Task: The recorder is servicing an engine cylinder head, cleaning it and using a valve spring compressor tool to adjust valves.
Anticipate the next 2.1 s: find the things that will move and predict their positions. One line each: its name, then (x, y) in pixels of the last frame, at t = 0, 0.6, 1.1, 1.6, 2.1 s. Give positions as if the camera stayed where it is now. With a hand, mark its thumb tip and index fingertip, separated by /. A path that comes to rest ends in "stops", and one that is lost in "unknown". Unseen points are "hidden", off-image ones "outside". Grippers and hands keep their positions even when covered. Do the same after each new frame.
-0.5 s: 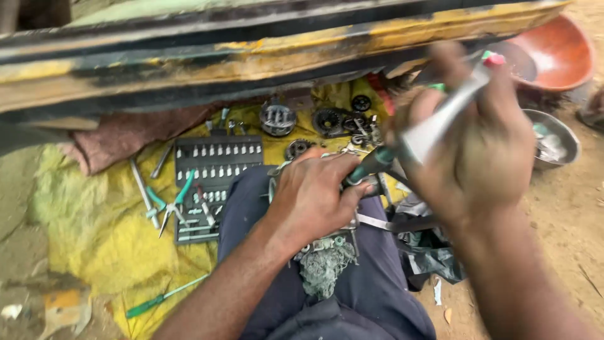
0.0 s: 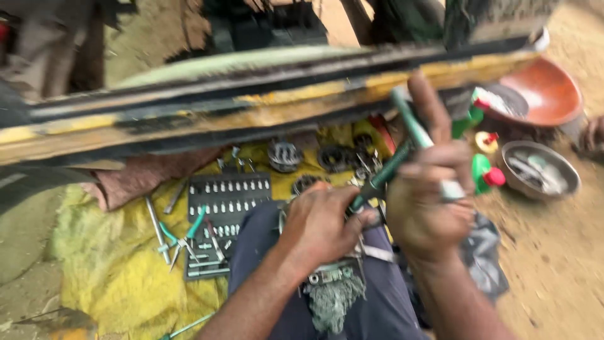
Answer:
valve spring compressor with T-handle: (385, 176) (374, 181) (370, 176) (366, 177) (394, 188)
metal engine cylinder head: (326, 244) (328, 245) (321, 237) (321, 240) (337, 237)
left hand: (373, 214)/(357, 198) (372, 212)/(351, 197) (374, 213)/(355, 194) (377, 222)/(355, 196) (336, 269)/(355, 177)
right hand: (362, 156)/(361, 149) (350, 126)/(363, 116) (331, 124)/(359, 107) (410, 134)/(384, 108) (402, 143)/(377, 129)

